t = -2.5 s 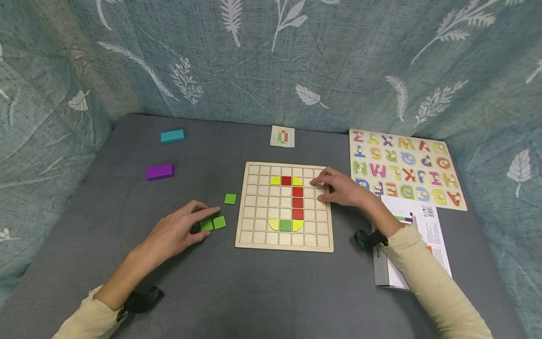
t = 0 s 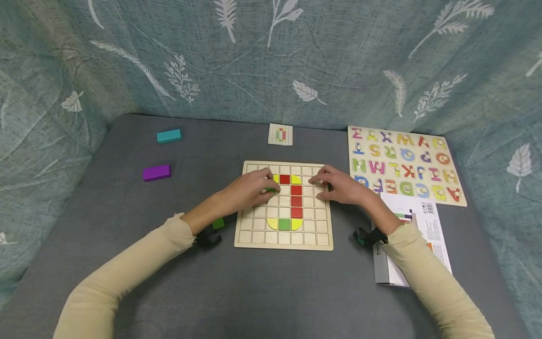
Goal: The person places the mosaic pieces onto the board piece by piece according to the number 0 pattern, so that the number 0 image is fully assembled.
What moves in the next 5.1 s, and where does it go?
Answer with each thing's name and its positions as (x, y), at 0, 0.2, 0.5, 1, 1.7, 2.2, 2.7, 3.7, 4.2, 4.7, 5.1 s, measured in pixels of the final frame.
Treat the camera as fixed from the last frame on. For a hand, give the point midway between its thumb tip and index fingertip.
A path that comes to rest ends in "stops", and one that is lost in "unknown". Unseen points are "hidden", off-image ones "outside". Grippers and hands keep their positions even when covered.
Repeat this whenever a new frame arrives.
left hand: (267, 194) (268, 193) (268, 193) (266, 192) (232, 205) (205, 212) (209, 215) (214, 224) (214, 226) (213, 226) (215, 222)

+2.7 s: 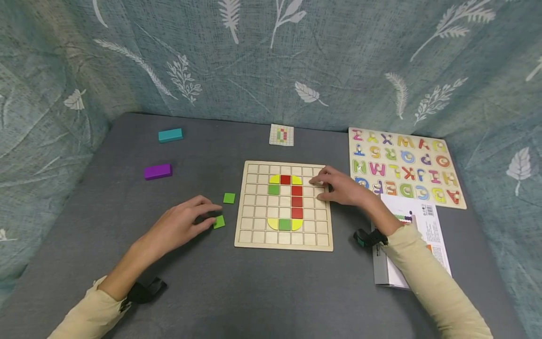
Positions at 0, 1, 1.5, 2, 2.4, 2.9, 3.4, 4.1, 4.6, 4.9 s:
green square mosaic tile: (218, 221) (218, 221) (218, 224) (217, 224) (220, 221) (233, 212) (264, 203) (275, 200) stops
left hand: (210, 214) (215, 224) (215, 225) (214, 225) (216, 221) (230, 214) (259, 206) (268, 204) stops

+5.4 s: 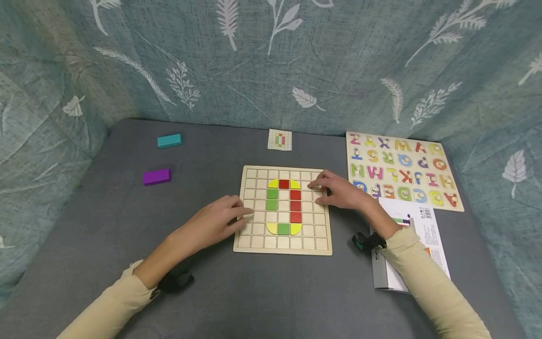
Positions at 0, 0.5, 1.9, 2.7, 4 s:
green square mosaic tile: (227, 202) (227, 202) (228, 203) (226, 204) (271, 217)
left hand: (241, 215) (213, 222) (224, 202) (223, 204) (265, 219)

